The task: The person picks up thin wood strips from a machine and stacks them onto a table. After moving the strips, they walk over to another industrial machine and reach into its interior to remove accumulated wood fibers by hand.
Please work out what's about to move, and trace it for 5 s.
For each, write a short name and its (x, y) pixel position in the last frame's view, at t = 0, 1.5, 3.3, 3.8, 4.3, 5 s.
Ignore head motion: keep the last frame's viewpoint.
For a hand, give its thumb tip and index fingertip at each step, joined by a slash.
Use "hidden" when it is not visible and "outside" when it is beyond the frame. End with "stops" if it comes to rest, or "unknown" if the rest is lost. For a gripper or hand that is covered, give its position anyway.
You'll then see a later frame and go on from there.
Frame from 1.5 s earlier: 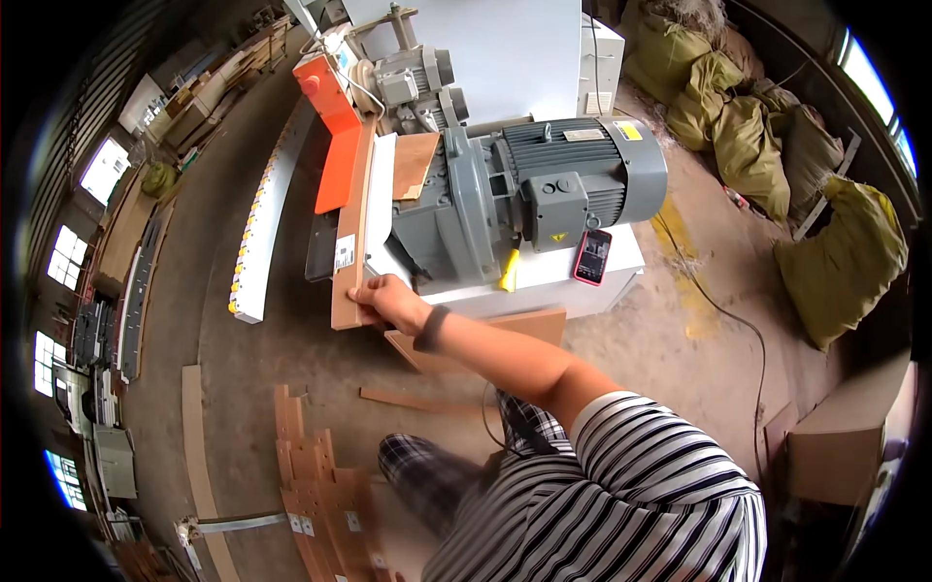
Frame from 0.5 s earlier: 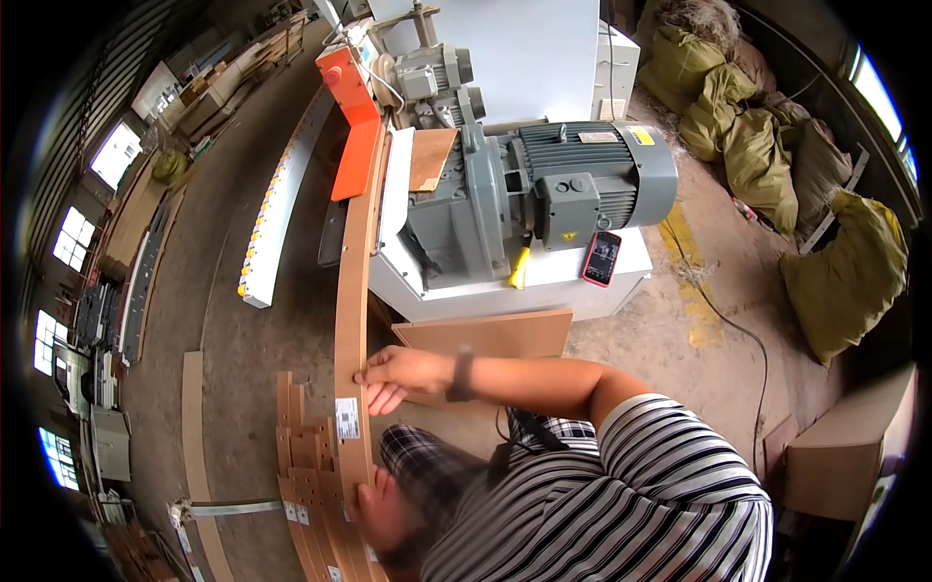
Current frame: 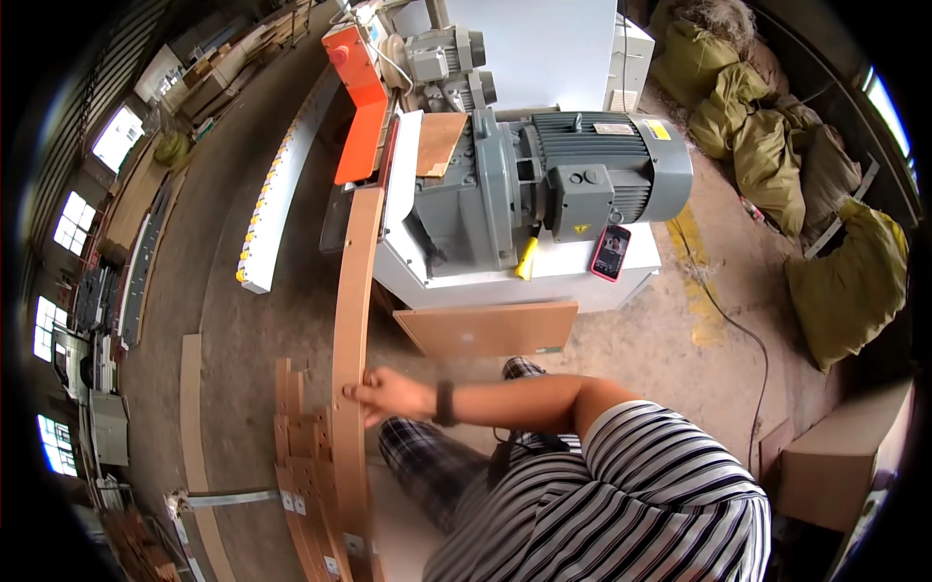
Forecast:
short wood strip with white label: (349, 400) (356, 559) (364, 526) stops
left hand: (371, 566)/(343, 563) (389, 577)/outside (357, 562)/(340, 568) (375, 533)/(355, 540) (380, 533)/(359, 544) (379, 532)/(362, 537)
right hand: (346, 385)/(351, 395) (420, 389)/(424, 397) (427, 384)/(430, 389) (438, 386)/(440, 394) (443, 383)/(444, 391) (443, 374)/(443, 383)

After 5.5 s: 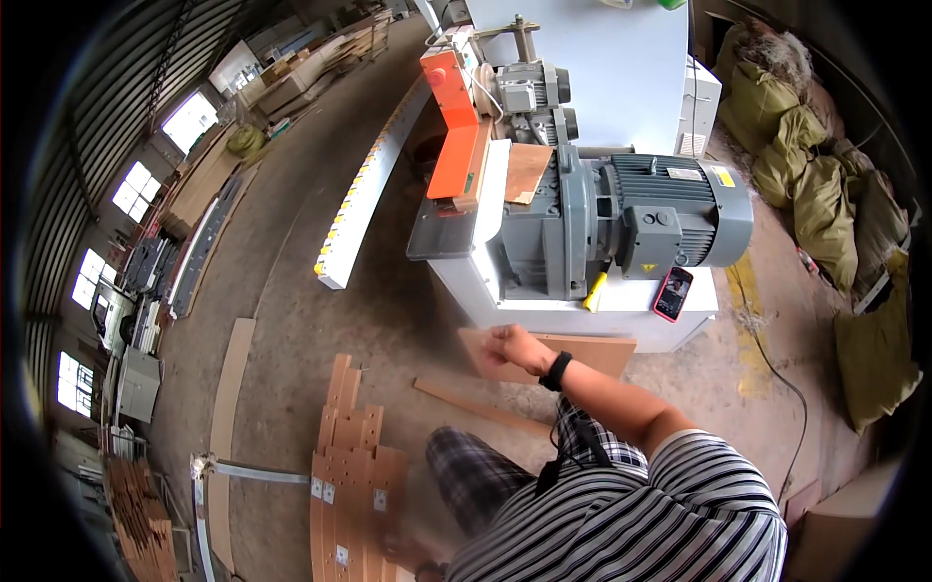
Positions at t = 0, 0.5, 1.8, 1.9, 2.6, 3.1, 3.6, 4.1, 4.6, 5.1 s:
long wood strip with green sticker: (476, 163) (482, 187) (469, 229) (459, 247) (455, 282) (440, 347) (434, 369) (430, 401) (425, 416) (430, 421)
left hand: (409, 535)/(392, 534) (409, 533)/(393, 533) (413, 481)/(397, 463) (412, 500)/(396, 481) outside/(359, 581) (421, 557)/(380, 550) (425, 549)/(381, 542) (425, 546)/(388, 532) (424, 537)/(382, 517) (424, 553)/(391, 525)
right hand: (482, 337)/(481, 348) (483, 248)/(478, 265) (438, 395)/(440, 408) (432, 370)/(429, 379) (439, 392)/(431, 402) (439, 360)/(434, 380) (451, 338)/(444, 352) (449, 356)/(444, 368) (439, 426)/(438, 438) (442, 378)/(437, 390)

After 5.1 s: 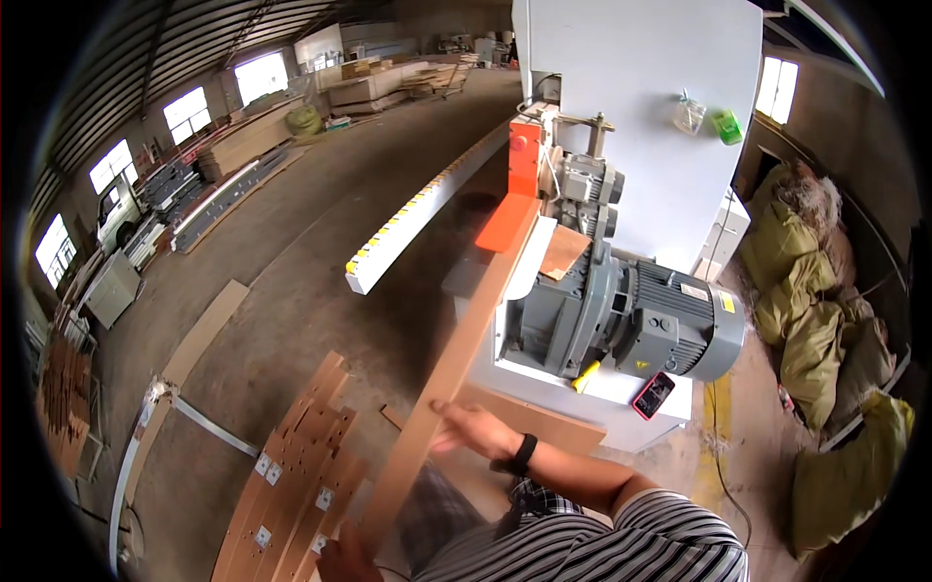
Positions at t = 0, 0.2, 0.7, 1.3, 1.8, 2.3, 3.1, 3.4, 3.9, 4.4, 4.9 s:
long wood strip with green sticker: (419, 434) (387, 444) (379, 481) (383, 469) (389, 452) (396, 444) (297, 500) (279, 520) (282, 519) (318, 495) (364, 470)
left hand: (361, 560)/(338, 524) outside/(297, 570) outside outside outside outside outside/(264, 576) outside outside (297, 572)/(272, 566) (288, 563)/(263, 558)
right hand: (438, 400)/(427, 411) (417, 394)/(406, 399) (394, 416)/(379, 402) (423, 409)/(399, 392) (421, 413)/(397, 394) (429, 400)/(405, 391) (375, 385)/(368, 389) (366, 416)/(365, 420) (441, 438)/(438, 448) (481, 430)/(478, 436) (494, 441)/(490, 444)

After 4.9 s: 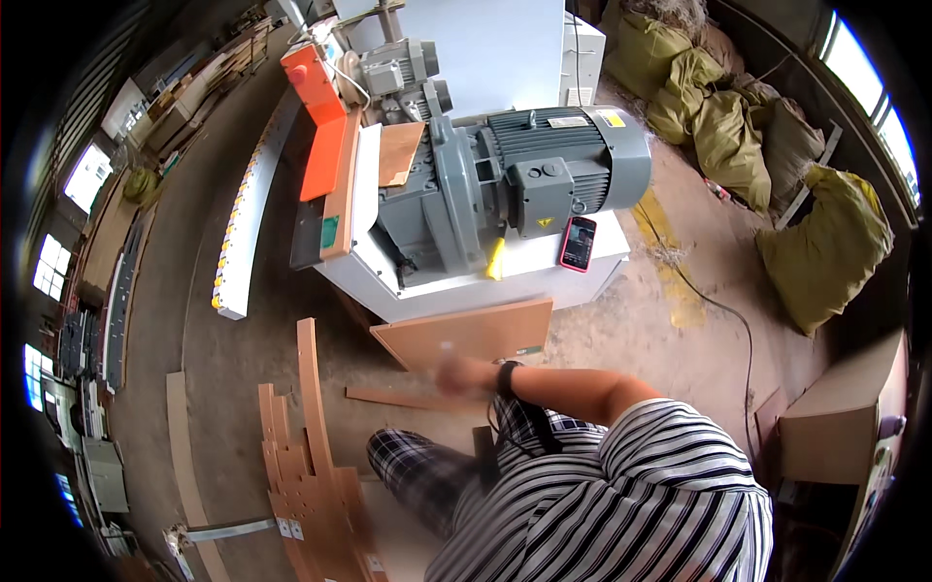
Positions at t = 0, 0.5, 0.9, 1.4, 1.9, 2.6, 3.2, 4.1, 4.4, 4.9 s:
long wood strip with green sticker: (342, 182) (328, 214) (326, 241) (329, 267) (326, 317) (333, 369) (338, 402) (342, 431) (349, 452) (310, 475)
left hand: outside (386, 572)/(366, 578) (399, 535)/(376, 531) (411, 530)/(401, 519) (425, 523)/(420, 517) (382, 571)/(371, 538) (389, 567)/(384, 519) (381, 568)/(365, 529) (379, 566)/(367, 532) outside
right hand: (439, 377)/(439, 382) (353, 284)/(352, 302) (329, 332)/(338, 339) (337, 356)/(343, 367) (333, 396)/(349, 424) (344, 425)/(356, 452) (345, 417)/(357, 444) (335, 385)/(344, 410) (346, 430)/(359, 452) (300, 383)/(293, 389)

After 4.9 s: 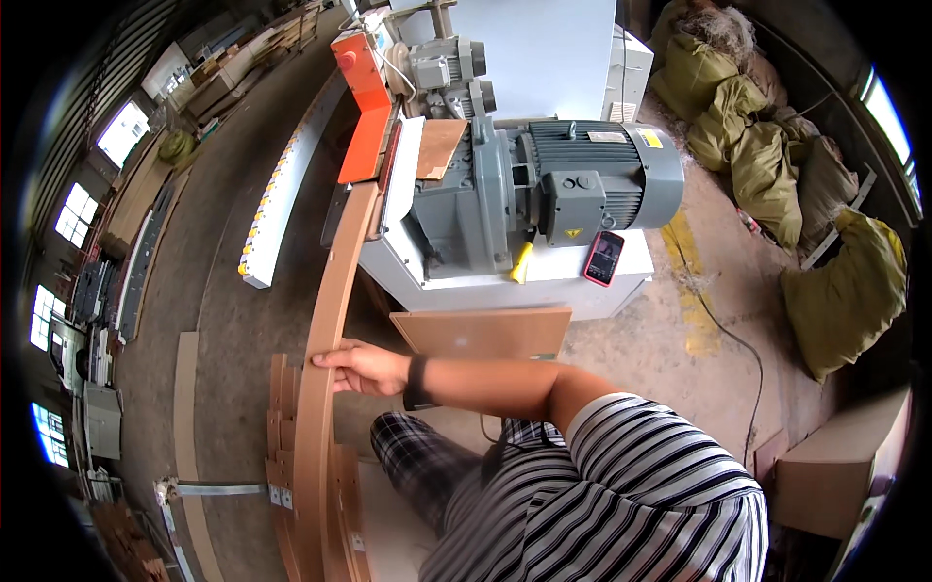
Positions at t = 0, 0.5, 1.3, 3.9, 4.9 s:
long wood strip with green sticker: (312, 444) (329, 461) (300, 554) (258, 475) (258, 475)
wood strip with drilled holes: hidden hidden hidden (375, 183) (360, 242)
left hand: outside outside outside (366, 511)/(353, 503) (416, 507)/(399, 492)
right hand: (318, 353)/(310, 358) (345, 330)/(336, 328) (365, 273)/(356, 270) (383, 247)/(379, 265) (357, 336)/(365, 343)

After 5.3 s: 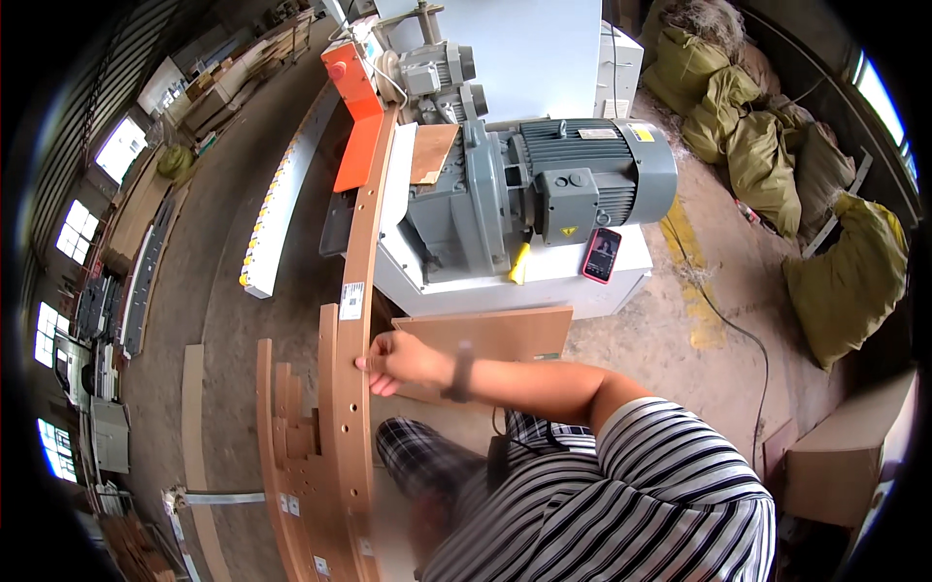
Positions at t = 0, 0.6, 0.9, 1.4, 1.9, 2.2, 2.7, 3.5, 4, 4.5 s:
wood strip with drilled holes: (354, 291) (355, 337) (355, 365) (354, 393) (358, 405) (359, 425) (340, 455) (341, 468) (311, 506) (294, 422)
left hand: (440, 503)/(430, 489) (425, 501)/(415, 485) (391, 528)/(387, 502) (386, 536)/(379, 511) (385, 544)/(387, 504) (373, 553)/(373, 512) outside outside outside outside
right hand: (359, 353)/(368, 362) (360, 418)/(371, 442) (354, 390)/(363, 421) (354, 375)/(358, 392) (355, 376)/(362, 395) (354, 378)/(356, 389) (343, 380)/(333, 379) (364, 353)/(361, 368) (354, 316)/(356, 324) (339, 271)/(324, 274)

